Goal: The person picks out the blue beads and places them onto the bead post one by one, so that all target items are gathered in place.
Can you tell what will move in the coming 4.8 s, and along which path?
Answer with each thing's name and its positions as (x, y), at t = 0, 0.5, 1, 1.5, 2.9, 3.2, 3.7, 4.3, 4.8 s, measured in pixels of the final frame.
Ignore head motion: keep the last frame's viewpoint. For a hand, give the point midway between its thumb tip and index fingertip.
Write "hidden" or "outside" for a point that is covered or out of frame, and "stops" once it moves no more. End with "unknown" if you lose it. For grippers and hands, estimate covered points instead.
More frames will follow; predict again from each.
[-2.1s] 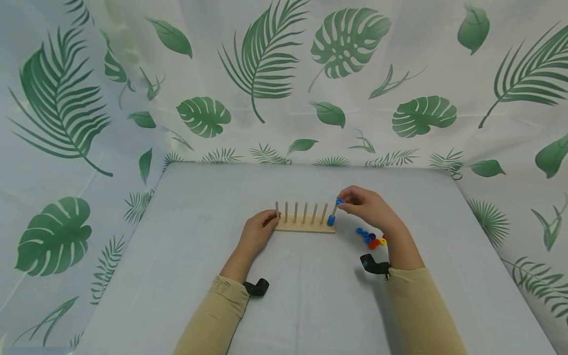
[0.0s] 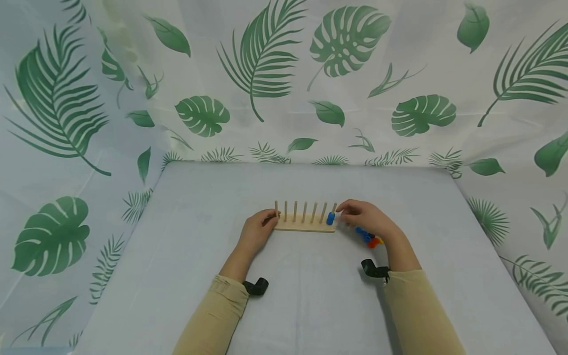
blue bead: (363, 233) (363, 233) (363, 233) (364, 231) (364, 221) (365, 221) (366, 220) (363, 206) (351, 200)
right hand: (347, 214) (362, 215) (371, 224) (373, 230) (372, 220) (373, 220) (374, 221) (371, 207) (359, 201)

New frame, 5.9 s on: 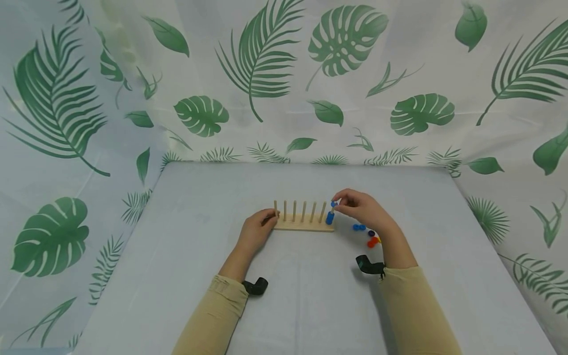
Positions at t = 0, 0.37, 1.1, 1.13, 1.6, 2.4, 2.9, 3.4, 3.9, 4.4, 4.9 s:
blue bead: (362, 228) (362, 228) (362, 228) (362, 228) (362, 228) (363, 227) (362, 223) (362, 223) (361, 220) (353, 205) (342, 201)
right hand: (342, 204) (341, 212) (342, 212) (343, 212) (359, 212) (371, 224) (370, 223) (369, 223) (370, 219) (360, 206) (350, 202)

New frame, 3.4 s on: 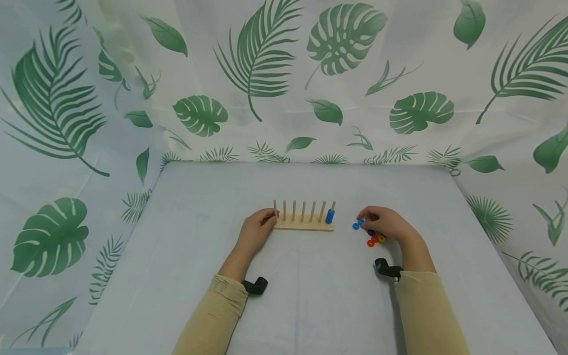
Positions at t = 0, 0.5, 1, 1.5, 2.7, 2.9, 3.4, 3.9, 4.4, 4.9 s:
blue bead: (361, 222) (361, 219) (352, 204) (341, 200) (332, 208) stops
right hand: (369, 222) (369, 218) (360, 206) (349, 201) (340, 209) (343, 210) (358, 215) (365, 224) stops

